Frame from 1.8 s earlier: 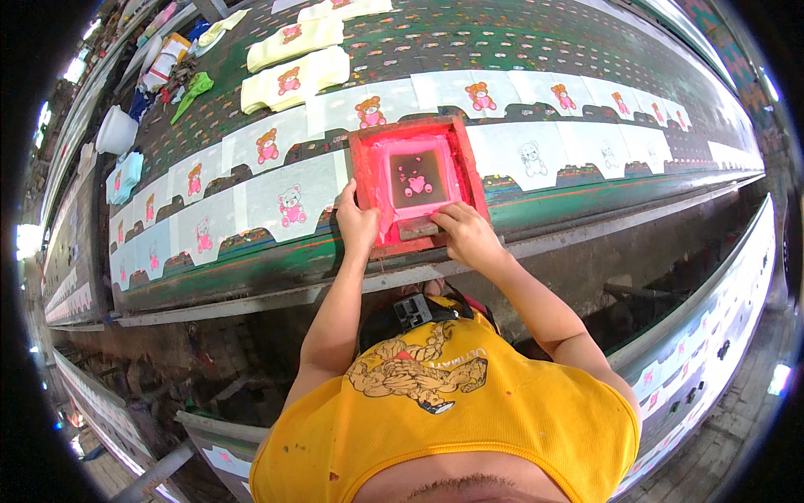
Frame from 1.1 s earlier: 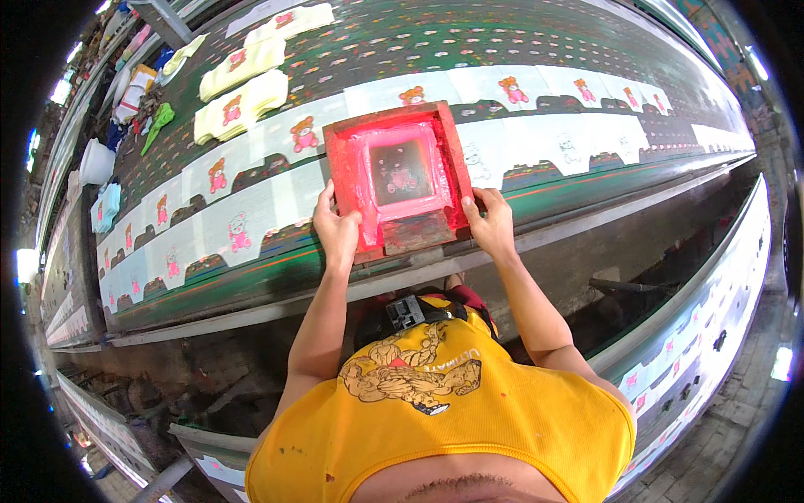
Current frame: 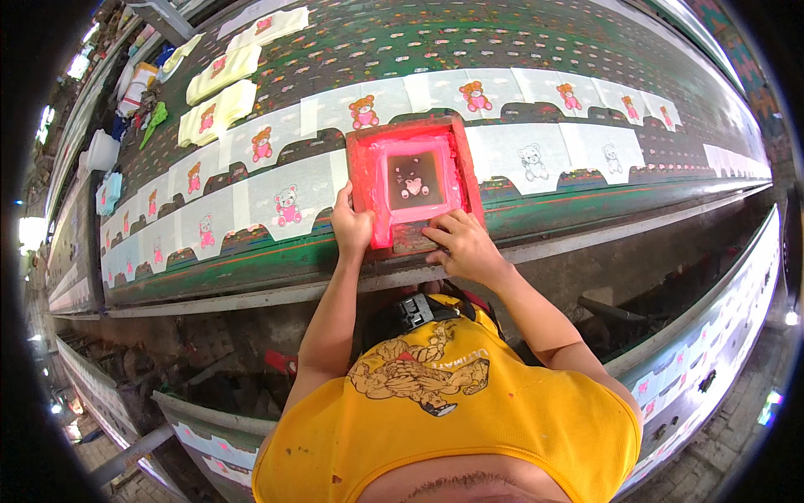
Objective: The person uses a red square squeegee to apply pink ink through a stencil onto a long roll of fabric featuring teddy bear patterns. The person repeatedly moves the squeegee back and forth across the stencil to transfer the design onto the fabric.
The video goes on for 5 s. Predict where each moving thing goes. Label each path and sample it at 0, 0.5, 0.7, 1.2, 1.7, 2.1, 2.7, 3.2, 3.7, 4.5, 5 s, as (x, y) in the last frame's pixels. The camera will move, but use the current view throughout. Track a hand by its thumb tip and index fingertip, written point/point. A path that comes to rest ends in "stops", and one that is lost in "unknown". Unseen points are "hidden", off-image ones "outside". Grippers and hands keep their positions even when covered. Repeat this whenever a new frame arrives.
red wooden screen printing frame: (413, 185) (414, 186) (417, 189) (416, 185) (412, 185) (456, 169) (523, 170) (519, 170) (519, 170) (519, 167) (531, 164)
wooden squeegee: (421, 235) (415, 175) (409, 144) (415, 215) (425, 234) (470, 221) (537, 213) (542, 211) (529, 143) (537, 206) (540, 211)
left hand: (368, 211)/(354, 181) (368, 210)/(354, 184) (370, 209)/(357, 184) (371, 209)/(356, 183) (371, 209)/(354, 181) (411, 199)/(391, 161) (483, 194)/(469, 160) (483, 191)/(468, 160) (482, 191)/(468, 163) (481, 190)/(467, 163) (497, 189)/(477, 152)
right hand: (433, 253)/(432, 232) (430, 180)/(425, 173) (421, 147)/(421, 142) (438, 223)/(425, 210) (461, 212)/(472, 194) (513, 197)/(521, 186) (569, 193)/(572, 185) (552, 224)/(548, 206) (534, 149)/(532, 143) (553, 212)/(546, 198) (577, 190)/(579, 185)

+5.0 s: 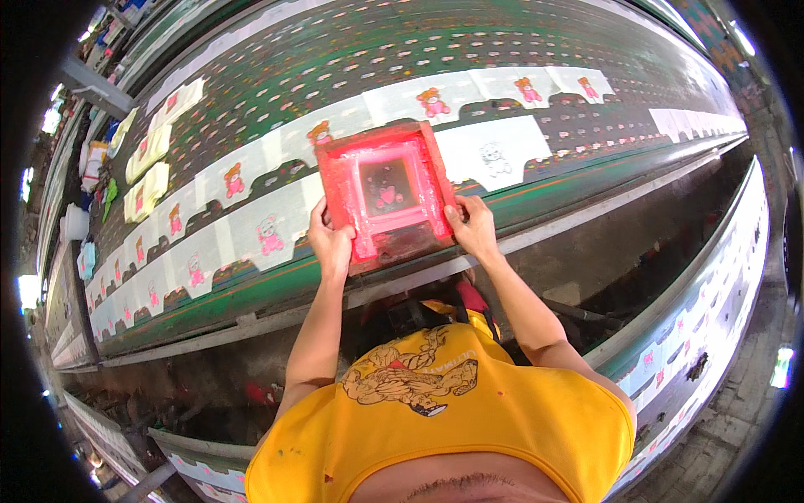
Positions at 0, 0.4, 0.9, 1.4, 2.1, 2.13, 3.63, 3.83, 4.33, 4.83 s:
red wooden screen printing frame: (387, 192) (473, 164) (489, 166) (485, 168) (489, 172) (491, 173) (569, 143) (611, 149) (661, 161) (661, 133)
wooden squeegee: (404, 240) (490, 210) (502, 209) (502, 207) (475, 133) (477, 135) (569, 187) (608, 190) (654, 192) (661, 162)
left hand: (352, 227)/(329, 195) (437, 198)/(415, 167) (453, 198)/(435, 168) (453, 196)/(434, 171) (456, 201)/(436, 174) (456, 201)/(436, 174) (542, 166)/(524, 132) (585, 165)/(572, 134) (641, 164)/(634, 137) (646, 141)/(638, 117)
right hand: (449, 208)/(457, 199) (525, 183)/(531, 173) (537, 187)/(541, 176) (523, 214)/(521, 198) (493, 137)/(492, 134) (494, 139)/(493, 135) (613, 173)/(607, 168) (645, 182)/(642, 177) (680, 194)/(678, 192) (680, 160)/(678, 158)

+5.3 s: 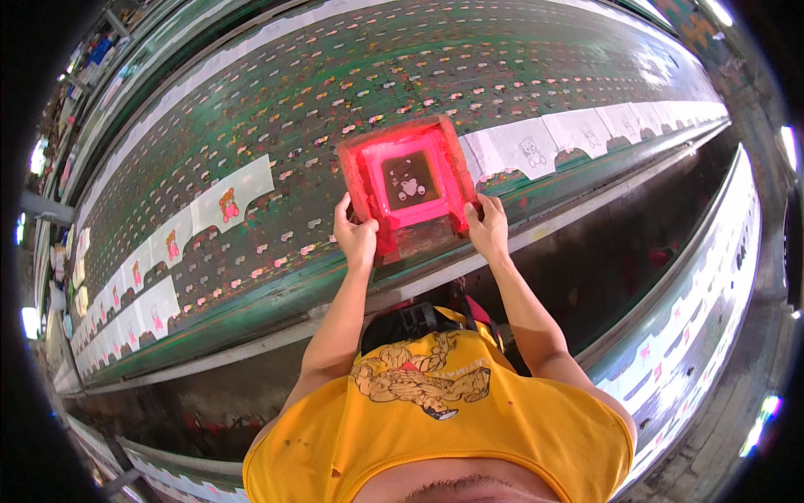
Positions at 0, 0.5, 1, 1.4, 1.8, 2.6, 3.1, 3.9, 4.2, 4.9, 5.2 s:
red wooden screen printing frame: (408, 185) (438, 188) (439, 190) (435, 192) (437, 190) (440, 191) (442, 189) (518, 160) stops
wooden squeegee: (423, 233) (451, 230) (453, 231) (454, 231) (444, 204) (454, 216) (461, 227) (538, 195) (540, 196) (544, 188) (526, 144)
left hand: (370, 220)/(348, 192) (402, 222)/(379, 196) (404, 222)/(379, 199) (400, 222)/(378, 202) (402, 222)/(381, 204) (403, 219)/(385, 202) (405, 219)/(385, 200) (491, 189)/(471, 166) stops
right hand: (467, 206)/(478, 196) (491, 204)/(496, 195) (492, 204)/(495, 196) (479, 241)/(473, 221) (463, 204)/(455, 194) (473, 216)/(462, 206) (489, 209)/(492, 196) (561, 174)/(560, 169) (563, 175)/(561, 171) (552, 193)/(544, 182) (529, 150)/(524, 142)

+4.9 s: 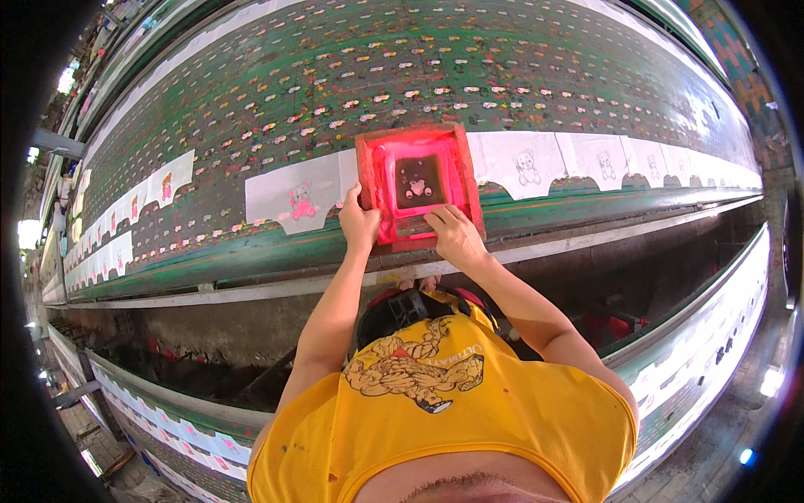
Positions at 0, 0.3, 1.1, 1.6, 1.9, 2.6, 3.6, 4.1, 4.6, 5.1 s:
red wooden screen printing frame: (417, 186) (418, 187) (419, 185) (429, 178) (503, 169) (520, 174) (516, 178) (514, 176) (527, 171) (592, 168)
wooden squeegee: (421, 225) (417, 168) (422, 225) (438, 228) (515, 214) (531, 216) (521, 143) (529, 207) (535, 215) (599, 206)
left hand: (372, 208)/(358, 184) (374, 208)/(360, 185) (376, 206)/(361, 183) (386, 205)/(371, 173) (459, 195)/(443, 164) (472, 196)/(458, 167) (477, 197)/(462, 172) (476, 194)/(462, 169) (490, 191)/(475, 159) (561, 186)/(548, 159)
right hand: (439, 231)/(428, 217) (430, 174)/(423, 163) (440, 232)/(431, 217) (484, 209)/(492, 201) (551, 199)/(555, 189) (559, 210)/(564, 195) (530, 150)/(526, 141) (542, 216)/(536, 202) (573, 199)/(573, 194) (626, 193)/(624, 188)

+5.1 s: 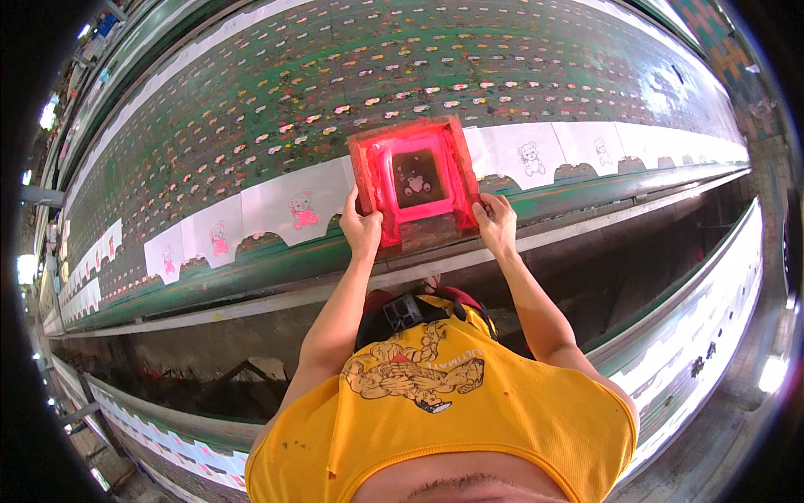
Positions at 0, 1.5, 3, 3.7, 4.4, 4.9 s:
red wooden screen printing frame: (416, 182) (422, 188) (516, 161) (523, 166) (517, 170) (517, 170)
wooden squeegee: (427, 229) (423, 162) (530, 203) (540, 204) (522, 149) (533, 184)
left hand: (373, 213)/(354, 185) (381, 211)/(365, 191) (480, 189)/(462, 161) (479, 189)/(464, 165) stops
right hand: (474, 204)/(479, 196) (435, 169)/(429, 160) (563, 183)/(562, 176) (562, 194)/(567, 178) (531, 157)/(525, 146) (544, 190)/(537, 178)

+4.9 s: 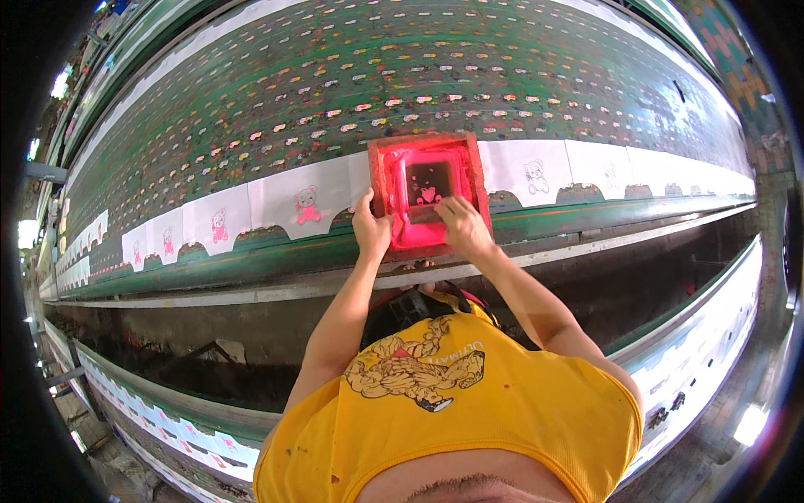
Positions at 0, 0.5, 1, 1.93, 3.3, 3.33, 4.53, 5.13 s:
red wooden screen printing frame: (428, 195) (428, 192) (453, 182) (520, 184) (521, 187) (521, 187) (597, 179) (598, 180)
wooden squeegee: (430, 214) (434, 239) (462, 232) (544, 224) (536, 210) (536, 213) (602, 216) (603, 215)
left hand: (384, 214)/(370, 191) (385, 210)/(369, 185) (409, 208)/(395, 175) (481, 203)/(469, 176) (485, 205)/(472, 181) (485, 204)/(471, 180) (567, 194)/(560, 167) (568, 196)/(557, 171)
right hand: (448, 221)/(438, 207) (446, 247)/(442, 229) (513, 211)/(512, 208) (565, 220)/(571, 202) (549, 221)/(542, 206) (549, 223)/(542, 208) (628, 200)/(623, 196) (628, 203)/(628, 194)

